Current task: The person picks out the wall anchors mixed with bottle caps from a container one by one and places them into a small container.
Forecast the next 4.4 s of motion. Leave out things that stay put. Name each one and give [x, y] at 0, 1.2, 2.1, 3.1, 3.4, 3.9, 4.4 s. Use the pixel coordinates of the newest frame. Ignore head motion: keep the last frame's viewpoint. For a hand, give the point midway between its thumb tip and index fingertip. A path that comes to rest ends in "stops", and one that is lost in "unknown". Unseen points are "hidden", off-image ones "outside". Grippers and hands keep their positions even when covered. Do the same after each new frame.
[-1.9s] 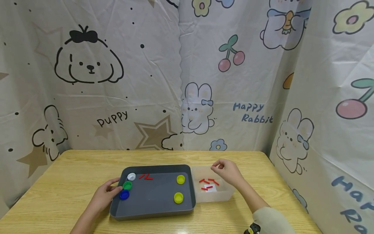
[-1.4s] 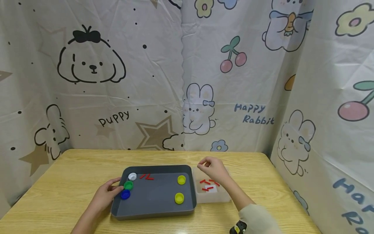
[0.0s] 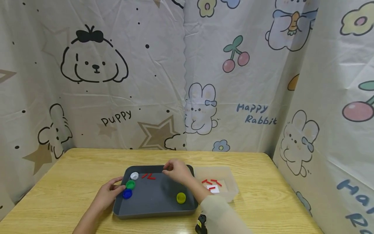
right hand: [164, 169] [156, 176] [154, 177] [154, 177] [155, 178] [157, 178] [159, 179]

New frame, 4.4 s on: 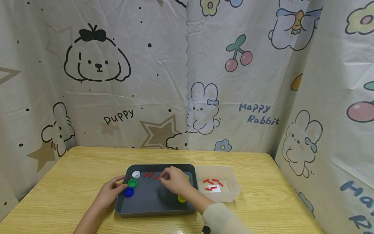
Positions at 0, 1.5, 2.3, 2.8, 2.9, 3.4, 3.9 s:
red wall anchor: [158, 178] [176, 174] [189, 173] [195, 175] [196, 175] [201, 177] [205, 178]
right hand: [160, 178] [178, 174] [191, 173] [197, 174] [198, 175] [202, 177] [207, 178]

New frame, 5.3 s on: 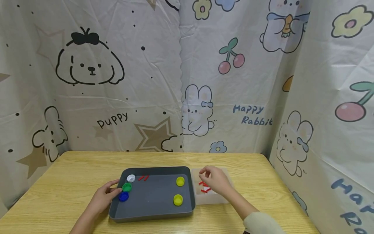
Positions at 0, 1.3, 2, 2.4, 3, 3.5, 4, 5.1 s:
red wall anchor: [146, 178] [146, 178] [146, 178] [146, 178] [146, 177] [146, 177] [145, 177] [153, 177]
right hand: [199, 174] [159, 173] [151, 176] [146, 176] [147, 176] [147, 177] [147, 177] [156, 177]

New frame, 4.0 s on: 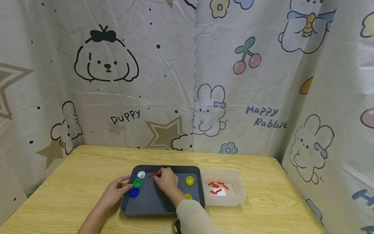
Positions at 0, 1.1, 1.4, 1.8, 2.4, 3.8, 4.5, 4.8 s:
red wall anchor: [155, 174] [164, 175] [166, 175] [171, 175] [182, 173] [207, 174] [216, 179] [216, 180]
right hand: [157, 175] [166, 175] [169, 175] [174, 174] [185, 173] [208, 174] [218, 179] [218, 179]

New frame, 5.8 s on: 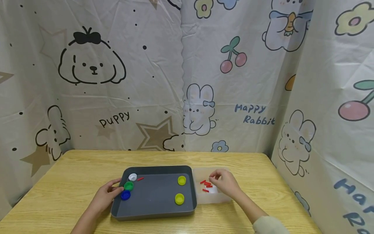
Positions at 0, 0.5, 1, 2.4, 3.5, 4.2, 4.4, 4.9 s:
right hand: [209, 177] [205, 174] [193, 170] [162, 170] [144, 177] [142, 179] stops

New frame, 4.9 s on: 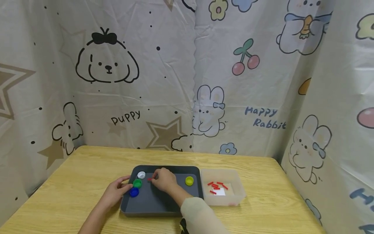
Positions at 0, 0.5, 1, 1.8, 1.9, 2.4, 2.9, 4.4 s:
red wall anchor: [150, 179] [154, 181] [160, 182] [171, 178] [172, 178] [179, 174] [184, 172] [211, 175]
right hand: [154, 178] [157, 180] [162, 181] [173, 178] [174, 178] [180, 174] [186, 172] [212, 176]

